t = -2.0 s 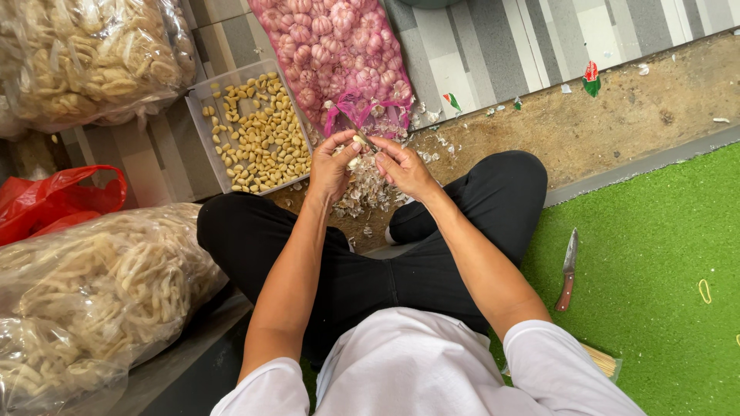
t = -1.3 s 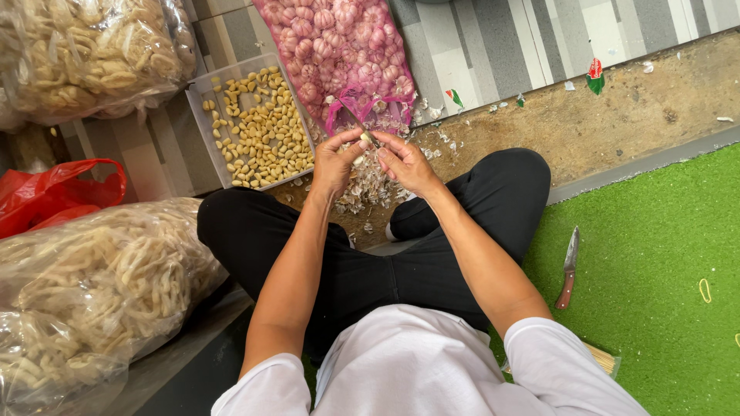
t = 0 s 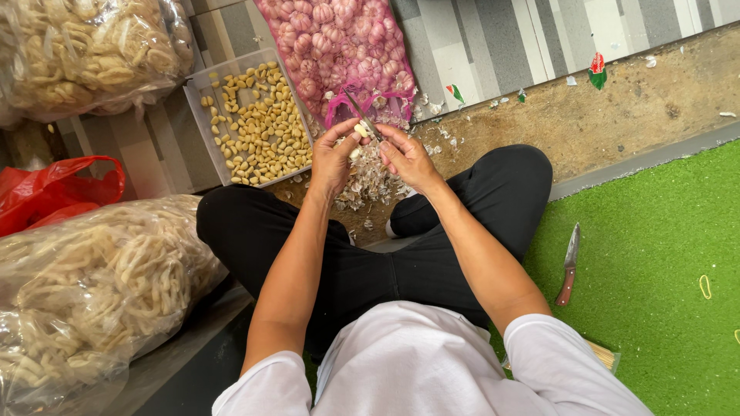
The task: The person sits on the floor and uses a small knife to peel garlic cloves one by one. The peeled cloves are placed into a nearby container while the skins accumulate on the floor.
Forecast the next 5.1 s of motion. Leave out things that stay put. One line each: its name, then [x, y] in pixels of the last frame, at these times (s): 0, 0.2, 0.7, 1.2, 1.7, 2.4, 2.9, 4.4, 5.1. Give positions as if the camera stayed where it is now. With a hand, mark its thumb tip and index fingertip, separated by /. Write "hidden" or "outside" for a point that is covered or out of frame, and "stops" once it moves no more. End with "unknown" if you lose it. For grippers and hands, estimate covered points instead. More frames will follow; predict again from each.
white-handled knife: [372, 131] [371, 134] [370, 127] [388, 118] [370, 128] [362, 122] [383, 154] [374, 143] [387, 127]
garlic clove: [362, 129] [366, 134] [367, 137] [293, 119] [326, 125] [360, 140] [352, 134] [363, 137] [363, 139]
partial garlic bulb: [355, 153] [345, 150] [323, 143] [302, 137] [331, 148] hidden hidden hidden hidden
left hand: [358, 135]/[358, 121] [363, 139]/[362, 124] [365, 141]/[362, 120] [287, 116]/[300, 115] [327, 126]/[331, 125] [361, 142]/[362, 134] [353, 139]/[353, 125] [366, 142]/[366, 130] [365, 145]/[364, 132]
right hand: [381, 147]/[373, 127] [379, 150]/[371, 128] [383, 148]/[373, 131] [398, 139]/[392, 123] [379, 149]/[373, 138] [375, 150]/[367, 131] [383, 143]/[378, 130] [380, 150]/[369, 132] [393, 138]/[384, 120]

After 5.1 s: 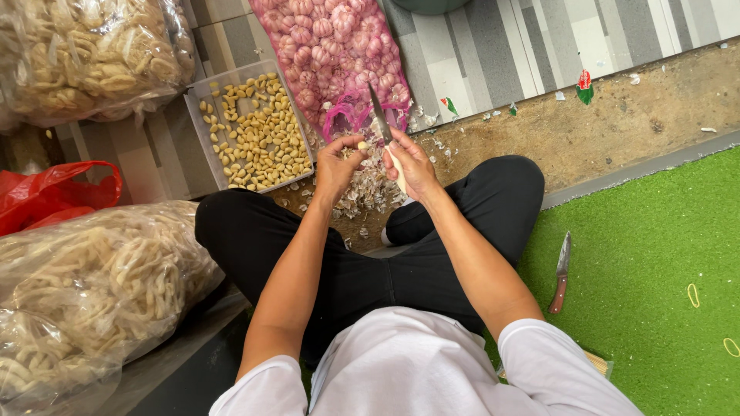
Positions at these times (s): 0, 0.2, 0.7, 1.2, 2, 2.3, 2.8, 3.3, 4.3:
white-handled knife: [386, 134] [392, 135] [370, 150] [368, 135] [361, 148] [362, 148] [378, 154] [376, 156] [376, 138]
left hand: [364, 151]/[363, 138] [356, 144]/[356, 135] [358, 145]/[356, 140] [362, 148]/[362, 137] [367, 154]/[362, 146] [369, 157]/[362, 152] [373, 160]/[366, 151] [371, 162]/[363, 153] [284, 134]/[297, 135]
right hand: [392, 144]/[383, 127] [394, 144]/[385, 132] [376, 163]/[368, 140] [381, 156]/[373, 137] [376, 166]/[369, 142] [377, 166]/[368, 145] [380, 162]/[371, 146] [379, 170]/[368, 148] [390, 158]/[383, 150]

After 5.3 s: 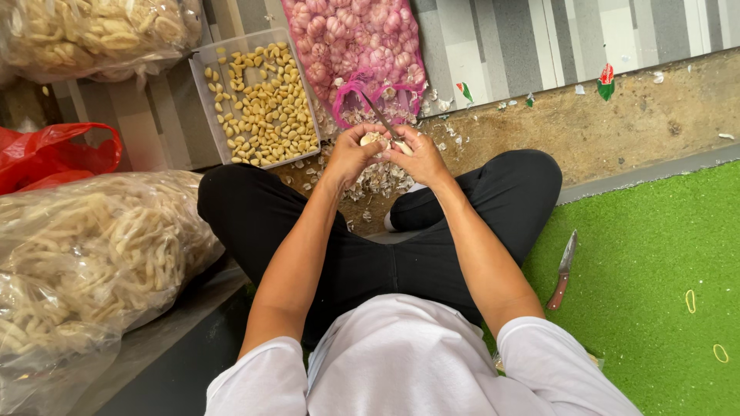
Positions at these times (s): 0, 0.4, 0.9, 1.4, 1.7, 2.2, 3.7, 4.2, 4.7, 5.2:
white-handled knife: [387, 125] [386, 126] [398, 118] [406, 118] [391, 121] [373, 128] [379, 131] [392, 119] [384, 127] [382, 121]
garlic clove: hidden hidden [389, 142] [392, 142] [379, 133] [375, 135] [375, 136] [373, 125] [377, 127] [380, 128]
partial garlic bulb: [372, 141] [369, 140] [368, 141] [369, 142] [358, 137] stops
left hand: [383, 142]/[384, 129] [383, 145]/[382, 135] [380, 143]/[384, 133] [386, 146]/[386, 138] [379, 138]/[378, 130] [375, 135]/[372, 127] [376, 135]/[373, 131] [373, 135]/[375, 115] [377, 134]/[379, 119] [375, 132]/[379, 121]
right hand: [385, 154]/[386, 139] [384, 155]/[384, 140] [392, 144]/[391, 137] [394, 143]/[393, 136] [396, 141]/[386, 128] [390, 150]/[382, 125] [392, 147]/[382, 132] [403, 135]/[394, 122] [394, 140]/[384, 125] [395, 141]/[386, 123]

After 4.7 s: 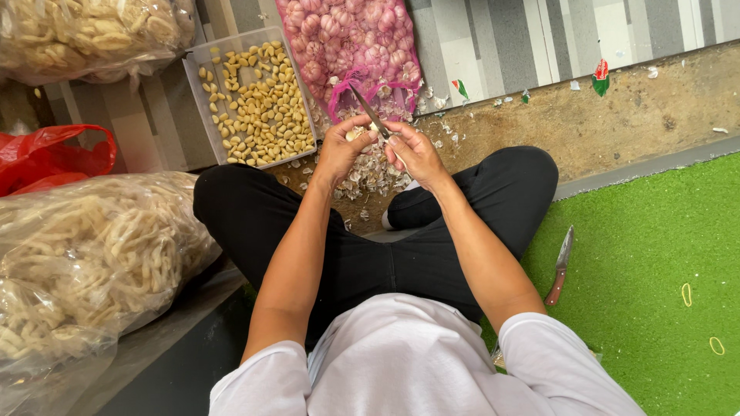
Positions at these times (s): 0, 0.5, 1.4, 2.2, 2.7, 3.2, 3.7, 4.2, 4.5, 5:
white-handled knife: [380, 127] [379, 122] [370, 125] [385, 134] [385, 123] [388, 124] [398, 124] [396, 129] [392, 125] [411, 119]
partial garlic bulb: [354, 134] [352, 137] [362, 153] [362, 151] [345, 146] [330, 141] [315, 136] [354, 125] [376, 140] [389, 146]
left hand: [374, 134]/[375, 119] [372, 133]/[375, 122] [370, 135]/[377, 131] [371, 132]/[373, 127] [371, 133]/[374, 126] [371, 129]/[375, 121] [292, 114]/[303, 113] [363, 129]/[355, 109] [388, 137]/[386, 132] [382, 131]/[389, 144]
right hand: [391, 140]/[380, 126] [392, 142]/[382, 123] [391, 148]/[381, 130] [392, 144]/[382, 127] [396, 138]/[383, 125] [398, 137]/[384, 123] [402, 134]/[392, 124] [401, 137]/[395, 133] [384, 152]/[381, 133] [396, 138]/[394, 137]

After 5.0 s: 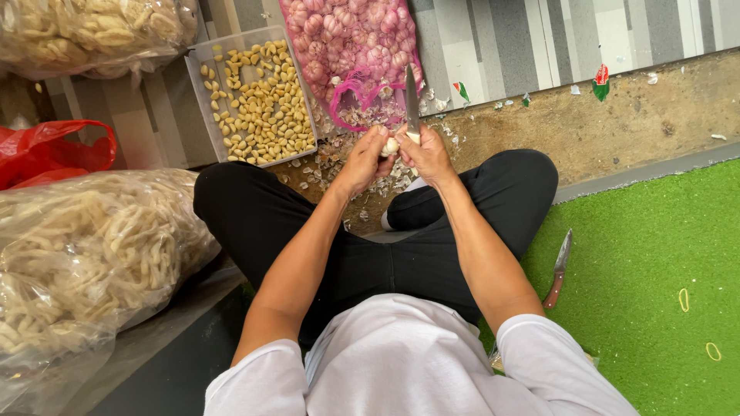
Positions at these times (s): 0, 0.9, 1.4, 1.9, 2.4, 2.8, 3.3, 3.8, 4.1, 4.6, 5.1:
white-handled knife: [413, 119] [417, 118] [413, 118] [404, 117] [386, 130] [382, 128] [390, 138] [415, 118] [418, 119] [445, 126] [457, 136]
garlic clove: hidden hidden hidden [387, 132] [374, 121] [372, 124] [377, 135] [369, 125] stops
partial garlic bulb: [390, 146] [389, 142] [378, 140] [368, 139] [362, 135] [357, 132] [355, 133] [352, 135] hidden hidden hidden
left hand: [383, 131]/[390, 144] [382, 131]/[391, 135] [390, 141]/[392, 131] [383, 137]/[385, 127] [369, 123]/[370, 115] [373, 126]/[372, 118] [380, 128]/[382, 122] [368, 127]/[370, 116] stops
right hand: [397, 138]/[395, 136] [399, 135]/[397, 133] [401, 132]/[399, 128] [394, 137]/[393, 127] [392, 143]/[382, 121] [390, 144]/[381, 124] [398, 136]/[391, 118] [406, 140]/[400, 136] [401, 146]/[404, 146] [419, 164]/[417, 165] [425, 176]/[424, 173]

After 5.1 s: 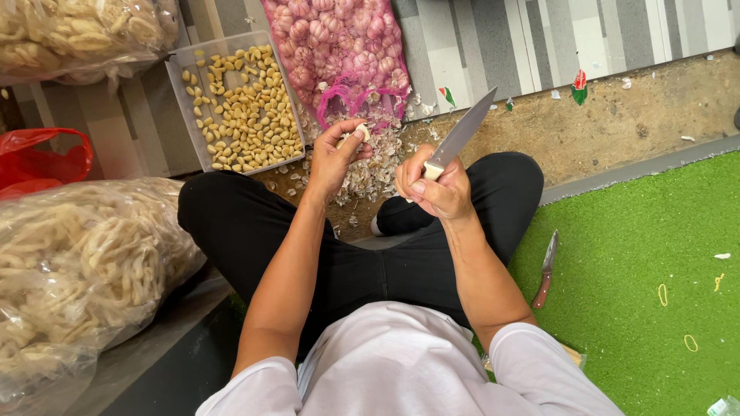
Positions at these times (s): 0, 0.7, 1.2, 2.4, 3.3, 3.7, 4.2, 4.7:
white-handled knife: [451, 144] [392, 121] [381, 142] [394, 119] [377, 133] [375, 129] stops
left hand: [360, 133]/[363, 121] [357, 129]/[360, 115] [363, 133]/[364, 119] [374, 140]/[374, 122] [365, 132]/[371, 124] [371, 138]/[374, 128] stops
right hand: [418, 185]/[417, 181] [399, 145]/[393, 122] [387, 154]/[378, 129] [402, 140]/[394, 120] [388, 153]/[380, 130] stops

